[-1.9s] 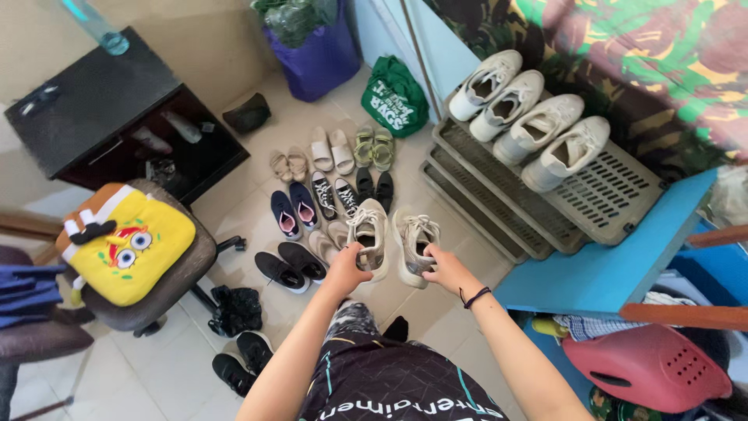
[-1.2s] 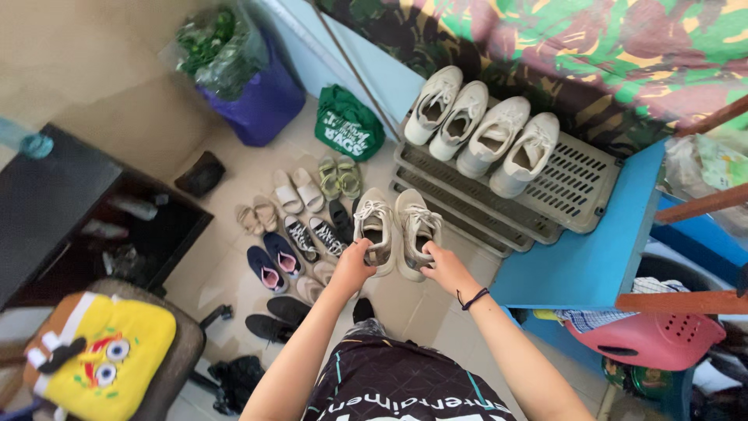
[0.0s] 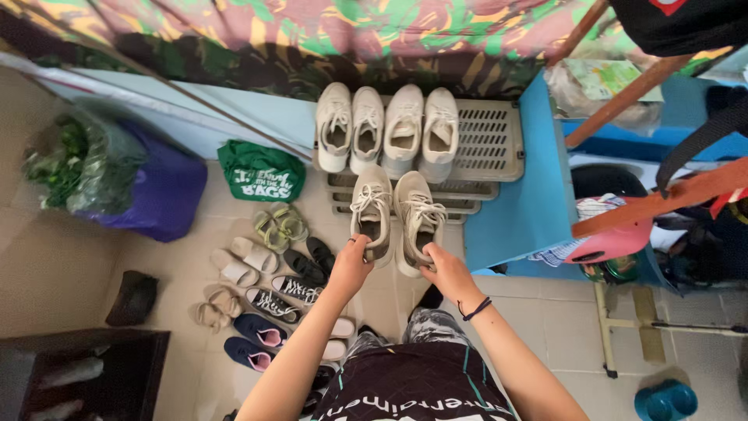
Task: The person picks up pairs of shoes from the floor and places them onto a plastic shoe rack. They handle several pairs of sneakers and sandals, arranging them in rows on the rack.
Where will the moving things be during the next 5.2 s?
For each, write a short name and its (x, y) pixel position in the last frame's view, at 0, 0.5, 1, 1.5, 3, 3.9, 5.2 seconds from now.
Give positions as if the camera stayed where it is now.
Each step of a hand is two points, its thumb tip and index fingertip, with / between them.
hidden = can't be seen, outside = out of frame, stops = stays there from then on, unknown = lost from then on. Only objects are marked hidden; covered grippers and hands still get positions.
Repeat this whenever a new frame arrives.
beige lace-up sneaker: (372, 213) (407, 191) (441, 177) (465, 168) (463, 152) (464, 153) (475, 150)
beige lace-up sneaker: (417, 221) (463, 199) (498, 186) (509, 168) (513, 150) stops
left hand: (371, 262)/(368, 242) (398, 244)/(398, 226) (426, 219)/(431, 205) (444, 207)/(451, 196) (454, 180)/(459, 175) (460, 187)/(463, 182) (430, 201)/(427, 194)
right hand: (422, 268)/(427, 253) (457, 248)/(466, 234) (487, 230)/(495, 217) (498, 210)/(505, 196) (506, 194)/(511, 181) (501, 193)/(507, 179) (479, 190)/(485, 174)

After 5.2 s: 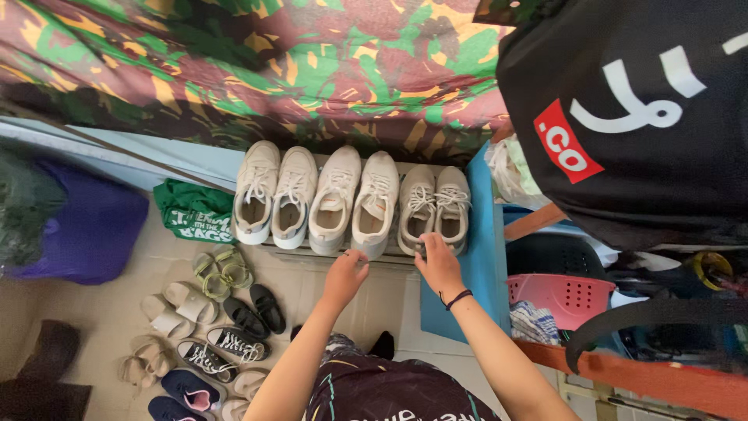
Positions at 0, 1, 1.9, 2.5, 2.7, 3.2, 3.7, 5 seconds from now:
white sneaker with dark stripes: (256, 192) (256, 192) (256, 192) (256, 192) (256, 192) (252, 185) (245, 193) (217, 218)
left hand: (367, 267)/(363, 259) (286, 254)/(284, 236) (282, 245)/(298, 229) (280, 245)/(298, 231) (277, 244)/(298, 224) (261, 239)/(277, 220) (254, 248)/(268, 235) (231, 238)/(232, 228)
right hand: (418, 255)/(422, 239) (353, 255)/(358, 237) (350, 260)/(358, 242) (349, 263)/(357, 244) (343, 258)/(347, 237) (340, 252)/(341, 232) (343, 248)/(345, 236) (344, 232)/(355, 216)

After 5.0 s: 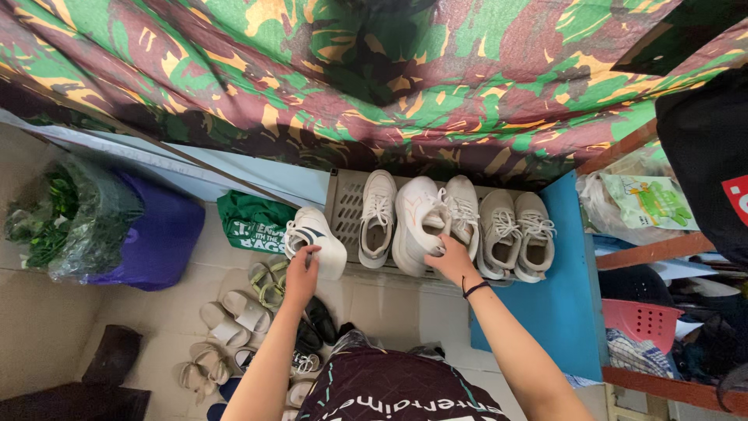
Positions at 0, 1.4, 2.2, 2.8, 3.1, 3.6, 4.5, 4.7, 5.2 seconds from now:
white sneaker with dark stripes: (316, 242) (267, 266) (257, 266) (263, 259) (265, 248) (295, 218) (413, 219) (418, 218) (416, 213)
chunky white sneaker: (420, 225) (340, 208) stops
left hand: (316, 258)/(317, 248) (280, 281)/(272, 270) (272, 283)/(266, 271) (277, 279)/(271, 267) (282, 274)/(276, 262) (309, 262)/(304, 249) (404, 262)/(410, 251) (411, 259)/(418, 249) (411, 254)/(421, 251)
right hand: (426, 257)/(435, 241) (348, 254)/(354, 242) (345, 259)/(350, 249) (350, 257)/(354, 240) (371, 256)/(379, 243) (424, 260)/(430, 253) (449, 272)/(455, 260) (446, 275)/(450, 258) (442, 274)/(442, 260)

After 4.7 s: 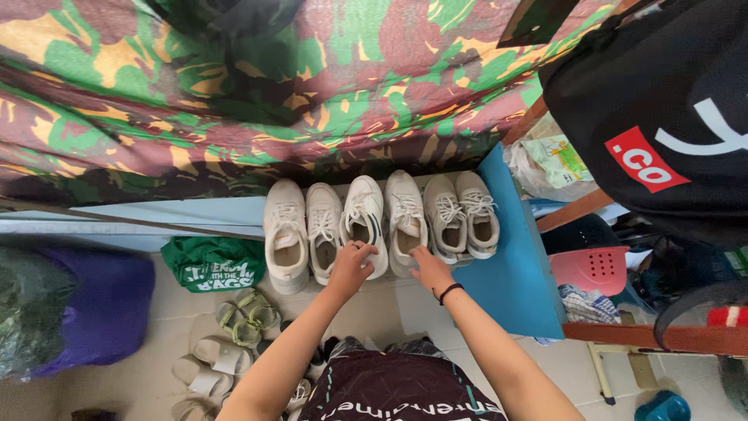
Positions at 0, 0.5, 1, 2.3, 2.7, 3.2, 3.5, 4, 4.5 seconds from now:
chunky white sneaker: (406, 221) (405, 220) (405, 222) (404, 224) (408, 222) (416, 221) (419, 225) (425, 235) (424, 241)
left hand: (369, 265)/(374, 254) (372, 259)/(381, 254) (372, 272)/(386, 265) (334, 284)/(329, 269) (331, 284)/(328, 267) (327, 279)/(328, 265) (324, 272)/(328, 263) (324, 275)/(326, 267) (329, 291)/(333, 280)
right hand: (411, 271)/(411, 254) (408, 271)/(405, 256) (407, 273)/(406, 261) (408, 275)/(407, 265) (412, 278)/(412, 269) (420, 283)/(419, 271) (421, 290)/(421, 276) (422, 299)/(424, 285) (422, 304)/(423, 289)

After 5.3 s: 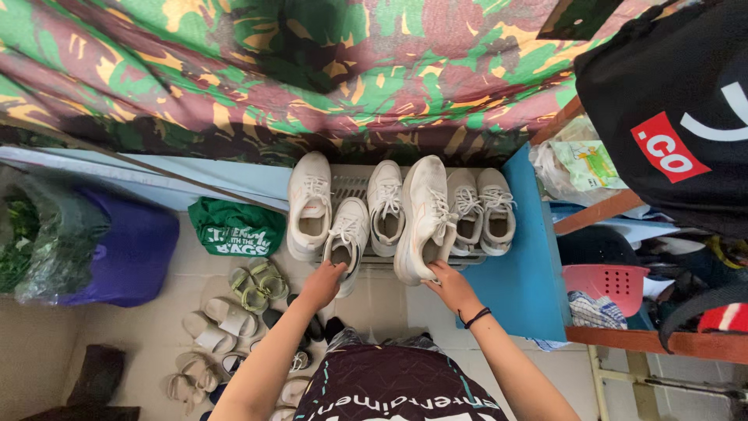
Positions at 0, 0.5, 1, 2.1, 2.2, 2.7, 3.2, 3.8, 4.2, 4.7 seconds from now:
white sneaker with dark stripes: (346, 244) (348, 237) (332, 206) (250, 205) (247, 204) (246, 202) (251, 202) (253, 203) (255, 200) (262, 197)
chunky white sneaker: (425, 219) (425, 215) (409, 203) (348, 191) (349, 194) (352, 200) (353, 202) stops
left hand: (335, 284)/(343, 270) (338, 289)/(344, 274) (327, 269)/(330, 251) (267, 262)/(262, 245) (264, 261)/(259, 244) (261, 258)/(255, 241) (263, 258)/(259, 241) (264, 257)/(260, 240) (268, 256)/(264, 238) (272, 255)/(269, 236)
right hand: (423, 282)/(426, 267) (423, 277)/(427, 262) (410, 265)/(413, 251) (356, 242)/(349, 225) (355, 242)/(348, 226) (356, 245)/(354, 227) (357, 256)/(356, 243) (351, 249)/(352, 241) (357, 249)/(356, 239) (358, 249)/(357, 241)

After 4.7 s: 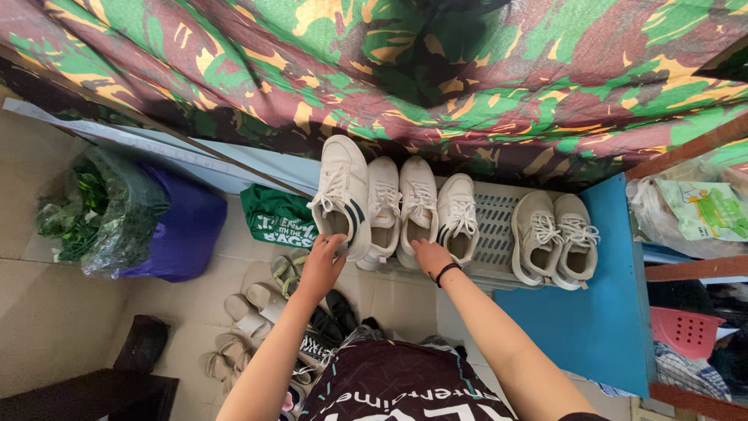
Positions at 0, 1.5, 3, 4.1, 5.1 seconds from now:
white sneaker with dark stripes: (342, 196) (470, 224) (479, 236) (479, 224) (474, 232)
left hand: (345, 256)/(345, 238) (442, 284)/(454, 266) (447, 282)/(450, 270) (428, 282)/(429, 268) (438, 276)/(437, 264)
right hand: (416, 256)/(416, 247) (456, 288)/(460, 263) (490, 289)/(489, 269) (482, 270)/(486, 262) (470, 280)/(474, 270)

